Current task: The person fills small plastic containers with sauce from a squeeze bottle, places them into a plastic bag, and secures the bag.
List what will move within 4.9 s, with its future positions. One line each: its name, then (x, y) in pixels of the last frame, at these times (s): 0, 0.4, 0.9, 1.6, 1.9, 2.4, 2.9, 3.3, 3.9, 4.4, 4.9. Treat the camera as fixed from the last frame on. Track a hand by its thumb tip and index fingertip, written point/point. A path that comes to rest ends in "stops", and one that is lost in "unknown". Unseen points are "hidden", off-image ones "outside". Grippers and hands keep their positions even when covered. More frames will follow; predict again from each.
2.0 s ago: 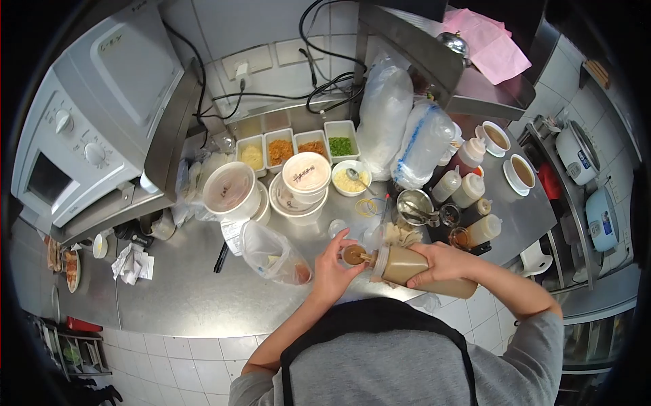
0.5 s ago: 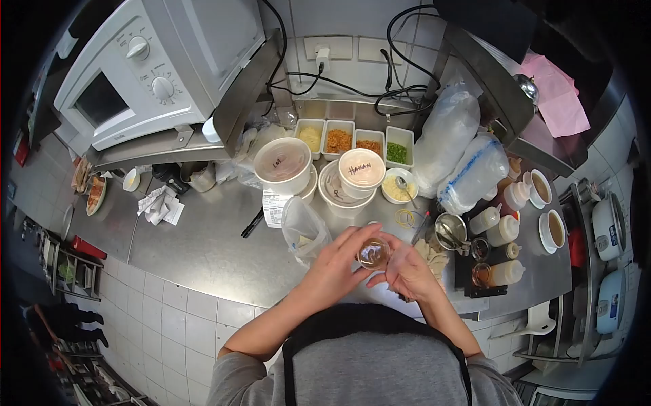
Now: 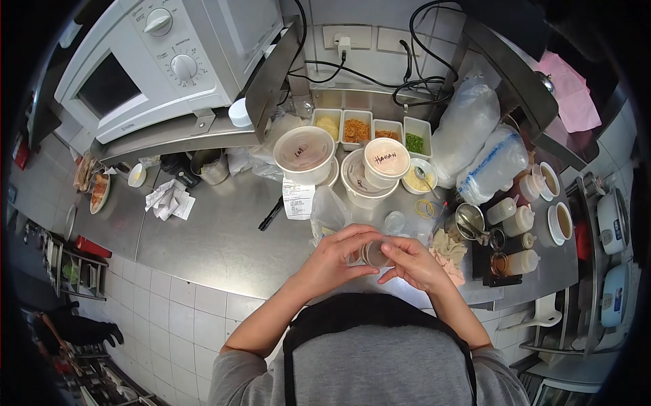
small clear plastic condiment bag: (330, 215) (330, 215) (330, 215) (340, 252) (322, 239) (340, 238) (348, 244) stops
left hand: (376, 273)/(383, 236) (372, 265)/(371, 242) (374, 271)/(372, 252) (322, 233)/(334, 210) (309, 238)/(325, 215) (295, 240)/(310, 211) (571, 112)/(564, 67) (554, 79)/(543, 57) (557, 85)/(552, 79) stops
right hand: (385, 247)/(370, 244) (381, 253)/(372, 244) (377, 263)/(374, 250) (322, 242)/(319, 244) (326, 242)/(330, 241) (394, 240)/(387, 232) (568, 205)/(560, 203) (521, 137)/(518, 135) (490, 134)/(488, 132) (493, 140)/(490, 138) (497, 139)/(495, 137)

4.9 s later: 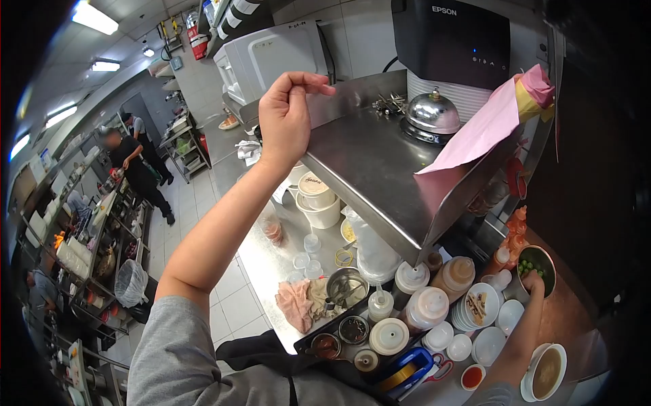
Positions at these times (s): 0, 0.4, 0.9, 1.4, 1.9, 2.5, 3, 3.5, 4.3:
small clear plastic condiment bag: (271, 223) (271, 223) (271, 223) (267, 206) (282, 223) (271, 215) (273, 231) (271, 220) (281, 212)
small green calamansi limes: hidden (530, 285) (618, 274) (225, 275) (208, 285) (118, 337) hidden hidden hidden
left hand: (299, 83)/(319, 82) (299, 82)/(320, 81) (299, 92)/(313, 88) (237, 169)/(242, 171) (240, 192)/(257, 184) (236, 195)/(254, 186) (235, 212)/(252, 200) (238, 201)/(254, 188) (246, 206)/(265, 187)
right hand: (522, 281)/(524, 279) (528, 276)/(529, 273) (625, 277)/(625, 255) (220, 287)/(220, 274) (255, 204)/(257, 205) (77, 354)/(91, 286) (595, 268)/(612, 277) (438, 400)/(444, 398) (289, 300)/(299, 294)

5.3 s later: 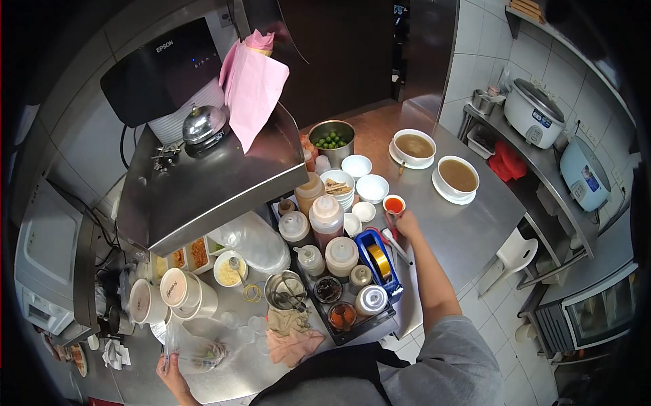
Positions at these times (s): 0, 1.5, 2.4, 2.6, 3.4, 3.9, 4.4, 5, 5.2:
small clear plastic condiment bag: (195, 347) (193, 351) (184, 365) (185, 366) (174, 369) (169, 371) (172, 366) (187, 357) (186, 358)
red-handled scissors: (392, 233) (423, 271) (422, 280) (422, 282) (260, 381) (139, 346) (167, 360) hidden hidden
left hand: (173, 354)/(174, 353) (172, 355)/(173, 355) (181, 360)/(179, 358) (186, 366)/(182, 363) (173, 365)/(170, 360) (167, 366)/(162, 362) (174, 367)/(169, 364) (191, 367)/(186, 362) (191, 367)/(186, 362)
right hand: (398, 217)/(398, 218) (434, 276)/(431, 268) (420, 280)/(434, 278) (417, 284)/(430, 284) (281, 396)/(262, 338) (152, 359)/(149, 349) (179, 363)/(165, 348) (412, 248)/(422, 265) (376, 245)/(395, 257)

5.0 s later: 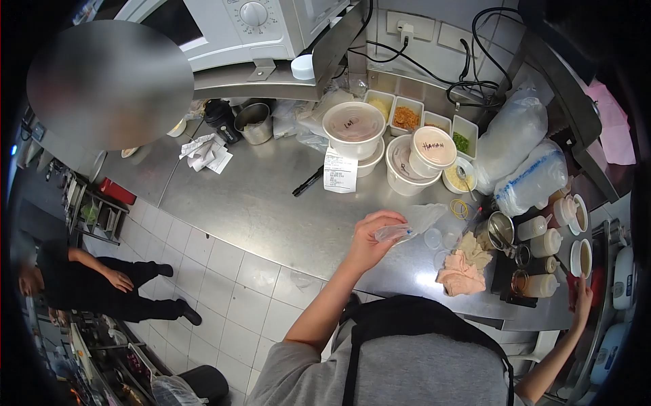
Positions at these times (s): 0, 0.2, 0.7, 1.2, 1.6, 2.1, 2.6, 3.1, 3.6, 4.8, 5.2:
small clear plastic condiment bag: (409, 223) (410, 224) (407, 233) (408, 228) (394, 238) (406, 231) (398, 239) (406, 225) (405, 243) (392, 246) (394, 249)
red-handled scissors: hidden hidden hidden (574, 256) (567, 237) hidden hidden hidden hidden hidden hidden
left hand: (399, 236)/(403, 227) (403, 236)/(403, 227) (394, 229)/(394, 220) (393, 211)/(391, 207) (378, 218)/(376, 212) (403, 218)/(408, 212) (375, 201)/(382, 210) (409, 243)/(403, 208) (398, 238)/(401, 238) (391, 201)/(394, 214) (380, 203)/(383, 211)
right hand: (584, 274)/(575, 288) (562, 255)/(559, 272) (557, 254)/(554, 263) (581, 259)/(581, 258) (570, 226)/(577, 225) (418, 227)/(414, 207) (423, 220)/(421, 219) (409, 216)/(400, 211) (416, 235)/(413, 226) (403, 250)/(405, 251) (414, 223)/(413, 238)

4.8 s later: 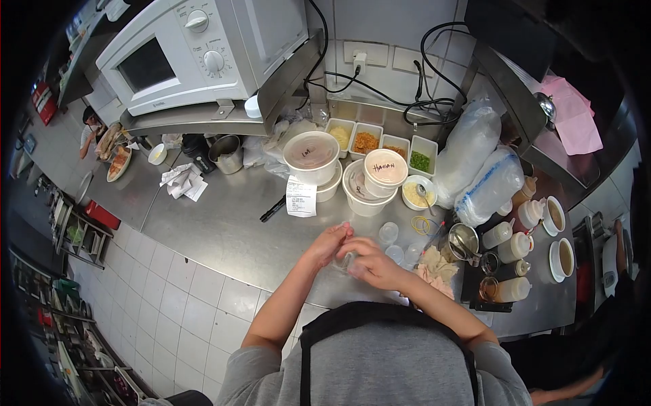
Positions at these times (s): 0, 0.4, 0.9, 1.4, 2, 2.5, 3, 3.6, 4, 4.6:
small clear plastic condiment bag: (347, 262) (351, 266) (352, 262) (356, 265) (347, 254) (323, 249) (343, 252) (347, 250) (343, 242) (333, 237)
red-handled scissors: hidden hidden hidden hidden hidden (546, 233) (543, 251) (426, 283) (374, 254) (355, 245)
left hand: (346, 221)/(350, 233) (338, 224)/(341, 232) (360, 259)/(362, 245) (361, 259)/(364, 256) (346, 225)/(350, 233) (358, 273)/(345, 238) (371, 267)/(367, 223) (362, 245)/(360, 237) (356, 229)/(360, 222) (349, 226)/(352, 223)
right hand: (352, 264)/(356, 266) (365, 240)/(366, 253) (361, 238)/(353, 238) (367, 255)/(368, 251) (368, 278)/(368, 276) (552, 230)/(553, 223) (559, 247)/(557, 244) (437, 299)/(446, 276) (389, 277)/(390, 246) (363, 253)/(369, 237)

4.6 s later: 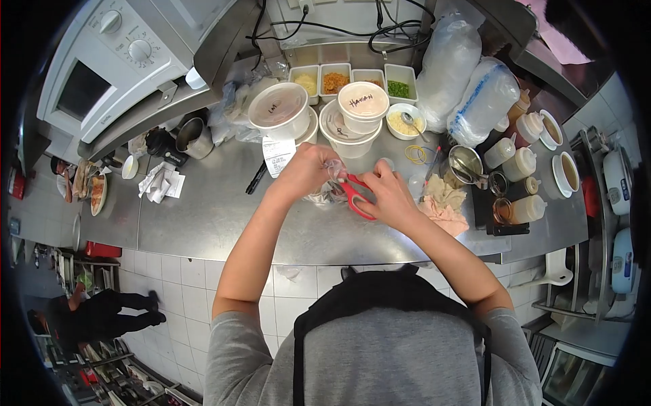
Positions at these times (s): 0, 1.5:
small clear plastic condiment bag: (328, 189) (300, 175)
red-handled scissors: (352, 191) (333, 196)
left hand: (339, 173)/(340, 168) (413, 275)/(409, 265)
right hand: (362, 198)/(363, 179) (474, 388)/(475, 388)

